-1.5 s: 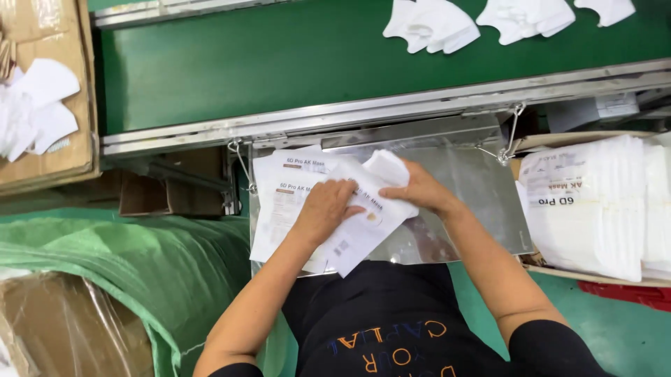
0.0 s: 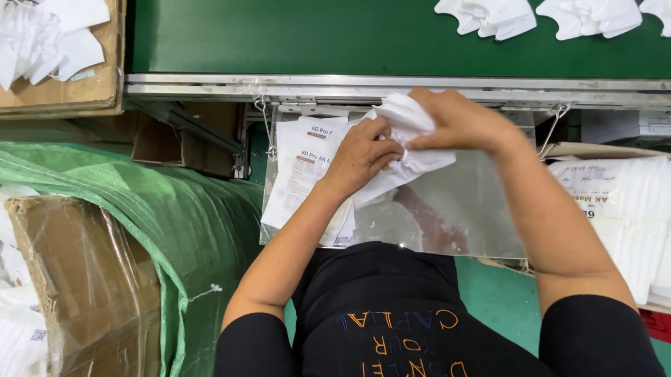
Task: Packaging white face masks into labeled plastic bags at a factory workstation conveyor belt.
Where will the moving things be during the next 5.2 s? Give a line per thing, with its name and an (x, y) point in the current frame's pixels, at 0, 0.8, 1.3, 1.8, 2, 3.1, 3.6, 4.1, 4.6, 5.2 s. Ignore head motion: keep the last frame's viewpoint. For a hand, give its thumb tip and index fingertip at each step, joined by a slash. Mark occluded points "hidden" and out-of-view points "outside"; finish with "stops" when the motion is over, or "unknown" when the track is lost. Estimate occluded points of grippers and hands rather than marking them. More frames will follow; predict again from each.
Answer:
labeled plastic mask bag: (375, 173) (374, 181) (406, 201) (405, 200) (415, 191) (427, 174) (471, 160) stops
stack of white face masks: (411, 124) (421, 124) (419, 161) (419, 168) (413, 170) hidden hidden hidden hidden hidden
bunch of white face masks: hidden hidden outside outside outside outside (602, 5) outside outside (414, 12)
left hand: (400, 160)/(401, 153) (405, 152)/(383, 110) (408, 177)/(394, 156) (425, 190)/(418, 159) (422, 186)/(412, 158) (406, 139)/(407, 139) (321, 68)/(317, 57) (271, 17)/(236, 24) (329, 32)/(323, 38) (408, 81)/(405, 19)
right hand: (410, 135)/(407, 102) (429, 165)/(418, 142) (435, 183)/(425, 163) (435, 189)/(426, 173) (435, 185)/(429, 174) (457, 182)/(454, 178) (552, 62)/(623, 24) (439, 29)/(457, 10) (371, 44)/(389, 2) (401, 78)/outside

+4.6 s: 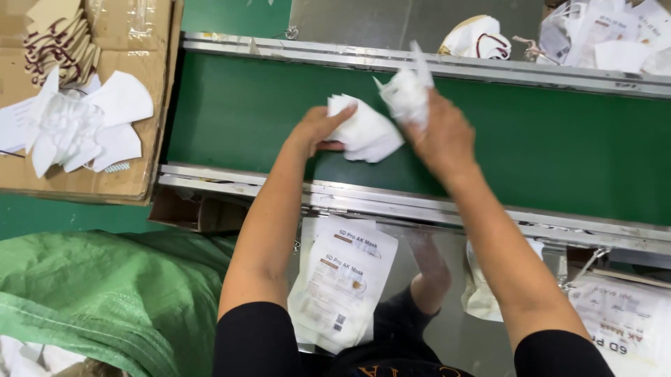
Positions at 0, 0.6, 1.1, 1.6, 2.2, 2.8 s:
bunch of white face masks: (404, 99) (463, 170) (485, 206) (459, 262) (439, 358) outside
left hand: (354, 111)/(346, 112) (434, 180)/(438, 120) (439, 185)/(436, 139) (373, 218)/(360, 176) (420, 311)/(440, 268) (399, 312)/(420, 286)
right hand: (398, 137)/(421, 95) (429, 184)/(470, 107) (469, 169)/(470, 158) (448, 209)/(462, 196) (414, 313)/(443, 264) (396, 323)/(423, 286)

